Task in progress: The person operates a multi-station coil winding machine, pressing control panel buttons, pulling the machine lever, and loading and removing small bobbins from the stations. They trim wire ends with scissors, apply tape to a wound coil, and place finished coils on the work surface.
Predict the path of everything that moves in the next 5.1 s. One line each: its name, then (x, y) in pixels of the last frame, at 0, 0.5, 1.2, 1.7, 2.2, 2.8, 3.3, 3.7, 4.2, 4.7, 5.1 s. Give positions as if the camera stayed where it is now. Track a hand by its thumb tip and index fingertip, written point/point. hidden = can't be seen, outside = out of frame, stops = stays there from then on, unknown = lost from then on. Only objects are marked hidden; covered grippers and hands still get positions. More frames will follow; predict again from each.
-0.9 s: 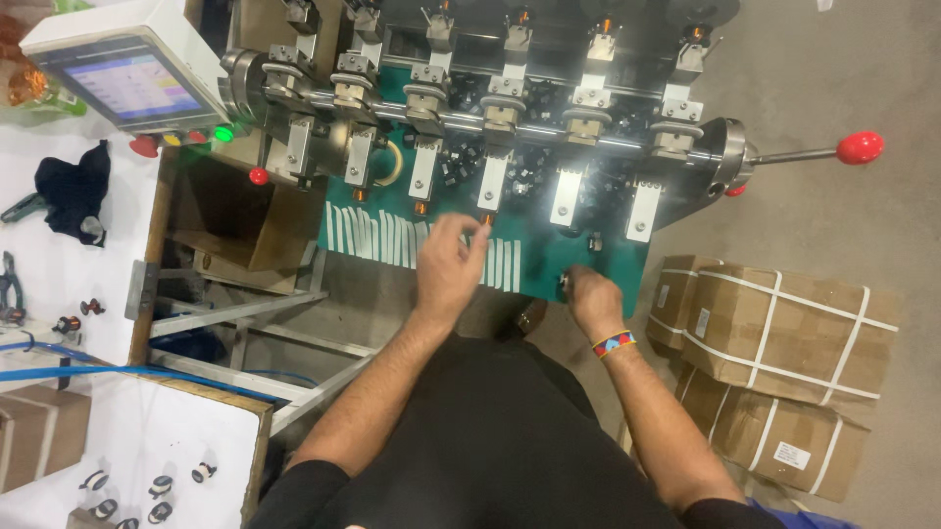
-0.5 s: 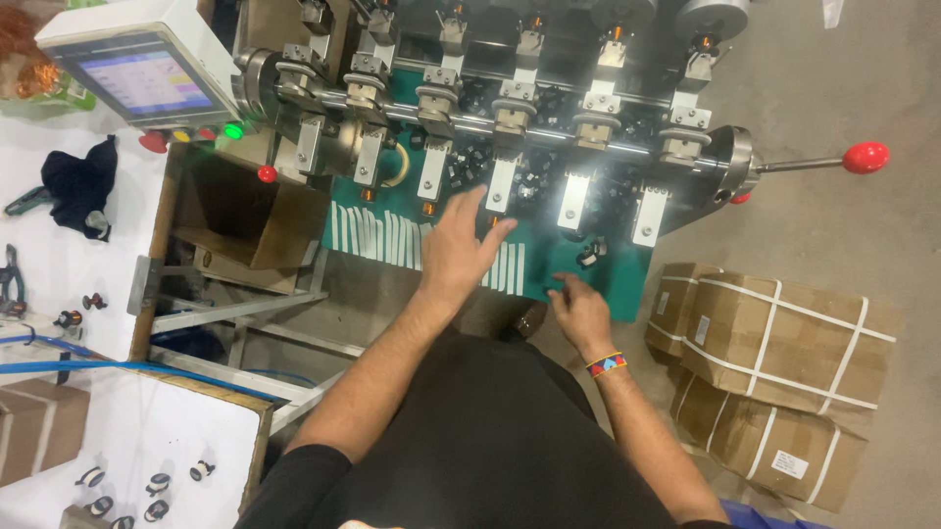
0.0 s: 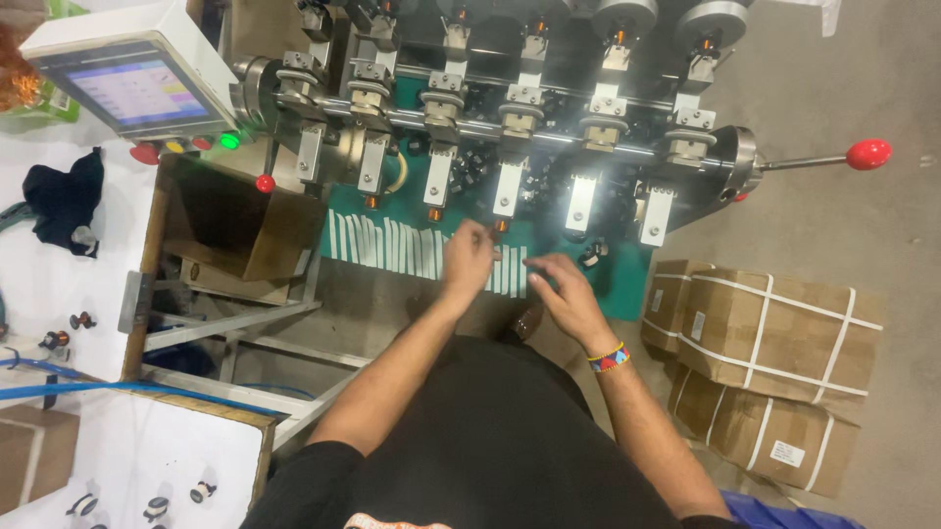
copper coil on black bobbin: (501, 225) (485, 298) (478, 274) (465, 269) (474, 273) (449, 288) (450, 284) (510, 279) (576, 273) stops
copper coil on black bobbin: (435, 215) (435, 215) (435, 215) (435, 215) (435, 215) (435, 215) (435, 215) (435, 215) (435, 215) (416, 236) (402, 253)
white tape strip: hidden hidden hidden hidden (473, 306) (443, 288) (452, 284) hidden hidden hidden hidden
left hand: (488, 234)/(488, 233) (451, 307)/(464, 276) (477, 289)/(491, 264) (462, 280)/(460, 258) (473, 289)/(469, 250) (433, 291)/(451, 279) (428, 302)/(449, 269) (486, 296)/(490, 291) (429, 243)/(384, 207) (411, 306)/(422, 275) (399, 268)/(405, 237)
right hand: (535, 276)/(533, 260) (502, 287)/(484, 318) (482, 300)/(485, 306) (534, 265)/(540, 251) (489, 299)/(487, 284) (463, 312)/(461, 306) (458, 293)/(462, 280) (483, 318)/(486, 291) (500, 255)/(504, 241) (444, 266)/(438, 297) (424, 291)/(415, 307)

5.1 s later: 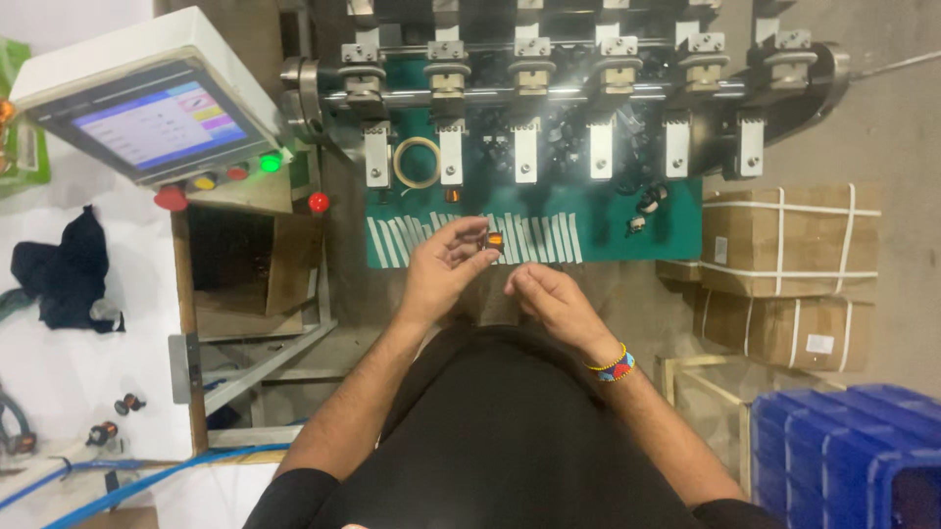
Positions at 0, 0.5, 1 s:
copper coil on black bobbin: (493, 240) (512, 241) (578, 231)
left hand: (493, 256)/(487, 223) (516, 260)/(513, 230) (578, 244)/(570, 216)
right hand: (521, 273)/(510, 292) (542, 301)/(530, 301) (605, 279)/(597, 283)

